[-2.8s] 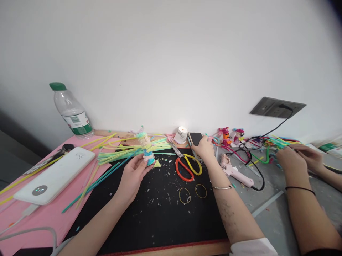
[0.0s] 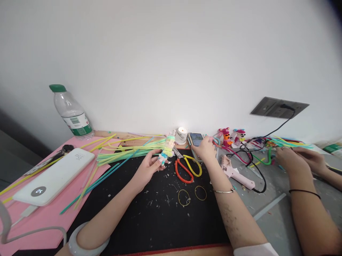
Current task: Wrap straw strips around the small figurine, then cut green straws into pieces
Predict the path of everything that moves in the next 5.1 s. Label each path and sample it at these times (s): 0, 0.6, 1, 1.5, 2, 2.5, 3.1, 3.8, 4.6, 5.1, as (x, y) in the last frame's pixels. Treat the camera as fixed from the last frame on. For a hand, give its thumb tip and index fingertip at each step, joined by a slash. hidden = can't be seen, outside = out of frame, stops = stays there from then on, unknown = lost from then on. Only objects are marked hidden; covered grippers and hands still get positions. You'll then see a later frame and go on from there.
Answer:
small pastel figurine: (168, 149) (170, 150) (176, 155) (176, 157) (176, 157) (176, 156) (176, 156) (178, 156) (166, 156) (168, 156)
left hand: (163, 157)/(162, 151) (165, 159)/(164, 153) (170, 165)/(168, 157) (168, 164)/(169, 158) (169, 164)/(169, 158) (171, 164)/(169, 158) (169, 163)/(169, 159) (158, 155)/(160, 159) (164, 159)/(164, 156) (161, 156)/(164, 154)
right hand: (192, 145)/(206, 137) (190, 146)/(188, 141) (178, 154)/(175, 155) (178, 155)/(176, 156) (178, 155)/(176, 156) (178, 156)/(175, 156) (178, 154)/(177, 158) (181, 153)/(185, 159) (175, 158)/(171, 159) (171, 162)/(173, 156)

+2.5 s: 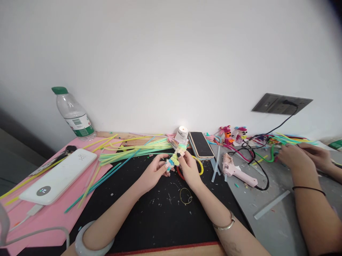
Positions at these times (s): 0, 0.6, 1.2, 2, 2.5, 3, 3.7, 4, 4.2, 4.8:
small pastel figurine: (177, 155) (177, 155) (178, 154) (167, 155) (169, 155) (174, 153) (149, 126) (147, 126) (143, 131) (131, 141)
left hand: (171, 163)/(170, 157) (170, 162)/(170, 158) (159, 154)/(161, 158) (165, 158)/(165, 155) (162, 155)/(165, 153) (159, 155)/(160, 152) (155, 151)/(151, 164) (154, 151)/(153, 162) (155, 152)/(154, 159) (154, 153)/(151, 161)
right hand: (178, 155)/(176, 155) (178, 153)/(177, 156) (182, 152)/(185, 158) (176, 156)/(171, 158) (172, 160)/(174, 155) (173, 154)/(172, 149) (150, 129)/(151, 129) (149, 127)/(153, 127) (158, 124)/(158, 126) (141, 138)/(137, 139)

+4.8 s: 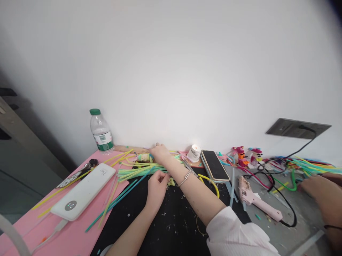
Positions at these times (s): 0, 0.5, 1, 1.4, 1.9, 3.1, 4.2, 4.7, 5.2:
small pastel figurine: (145, 157) (167, 142) (163, 145) (164, 144) (165, 145) (168, 146) (162, 145) stops
right hand: (156, 156)/(151, 156) (165, 152)/(163, 147) (163, 155)/(163, 151) (163, 155)/(163, 152) (162, 154)/(164, 152) (165, 154)/(170, 151) (163, 155)/(166, 150) (179, 167)/(178, 158) (187, 181)/(188, 183)

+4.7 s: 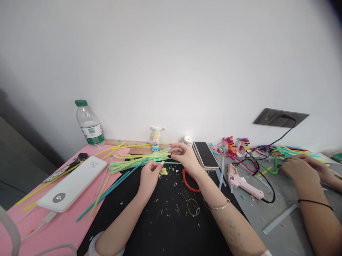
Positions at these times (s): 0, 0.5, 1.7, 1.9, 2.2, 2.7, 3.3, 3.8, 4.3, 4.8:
mint green pipe cleaner: (149, 161) (149, 161) (149, 161) (149, 161) (149, 164) (150, 164) (148, 160) (124, 141) (124, 129) (153, 145)
blue pipe cleaner: (125, 175) (125, 175) (125, 175) (125, 175) (125, 175) (125, 175) (125, 175) (108, 181) (117, 141) (124, 149)
yellow pipe cleaner: (101, 191) (101, 191) (101, 191) (101, 191) (101, 191) (101, 191) (101, 191) (96, 190) (114, 208) (114, 208)
bunch of light green pipe cleaners: (139, 161) (139, 161) (139, 161) (139, 161) (139, 161) (139, 161) (140, 161) (150, 162) (156, 149) (156, 149)
left hand: (164, 162)/(160, 170) (164, 162)/(160, 170) (164, 164)/(161, 166) (158, 166)/(162, 161) (158, 167)/(160, 163) (159, 167)/(160, 167) (162, 163)/(164, 162) (131, 141)/(127, 140) (132, 129)/(133, 129) (159, 142)/(159, 144)
right hand: (171, 156)/(170, 147) (180, 169)/(180, 170) (183, 164)/(183, 169) (185, 163)/(182, 163) (183, 164)/(181, 162) (182, 161)/(182, 165) (187, 158)/(183, 151) (181, 165)/(178, 166) (173, 172)/(169, 167) unknown

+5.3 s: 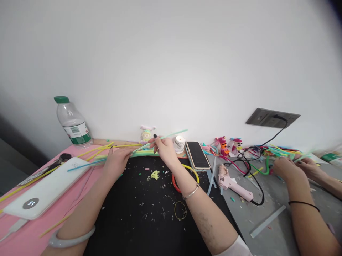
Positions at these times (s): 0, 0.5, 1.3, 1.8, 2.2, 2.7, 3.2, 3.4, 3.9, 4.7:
mint green pipe cleaner: (156, 140) (193, 136) (172, 203) (174, 164) (183, 165) (185, 166) (189, 167) (187, 159) (174, 156) (175, 150)
left hand: (131, 154)/(136, 152) (132, 153)/(135, 153) (153, 159)/(156, 161) (153, 158)/(153, 163) (155, 161)/(157, 167) (155, 162)/(155, 170) (156, 163)/(155, 172) (158, 166)/(153, 176) (165, 183)/(160, 189) (164, 175)/(162, 181)
right hand: (155, 135)/(148, 144) (194, 131)/(186, 138) (159, 174)/(161, 188) (164, 166)/(165, 170) (165, 165)/(166, 167) (162, 169)/(163, 168) (162, 169)/(163, 168) (163, 168)/(166, 170) (160, 172)/(165, 176) (166, 167)/(169, 175)

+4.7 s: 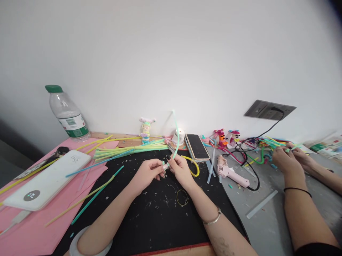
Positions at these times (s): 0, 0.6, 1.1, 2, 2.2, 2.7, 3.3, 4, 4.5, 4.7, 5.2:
mint green pipe cleaner: (178, 141) (195, 169) (193, 167) (191, 148) (189, 150) (190, 149) (197, 147) (193, 148) (195, 151) (198, 151) (196, 153)
left hand: (167, 166)/(165, 171) (157, 154)/(156, 160) (160, 157)/(157, 165) (168, 169)/(163, 173) (163, 165)/(164, 167) (163, 166)/(165, 169) (165, 167)/(167, 166) (163, 167)/(166, 173) (165, 168)/(167, 171) (167, 169)/(169, 168) (163, 164)/(166, 169)
right hand: (168, 157)/(171, 165) (162, 165)/(165, 176) (167, 158)/(168, 172) (170, 156)/(174, 168) (170, 156)/(173, 169) (170, 156)/(173, 169) (169, 157)/(172, 169) (167, 159)/(170, 170) (171, 158)/(174, 170) (172, 158)/(176, 170) (170, 159)/(171, 169)

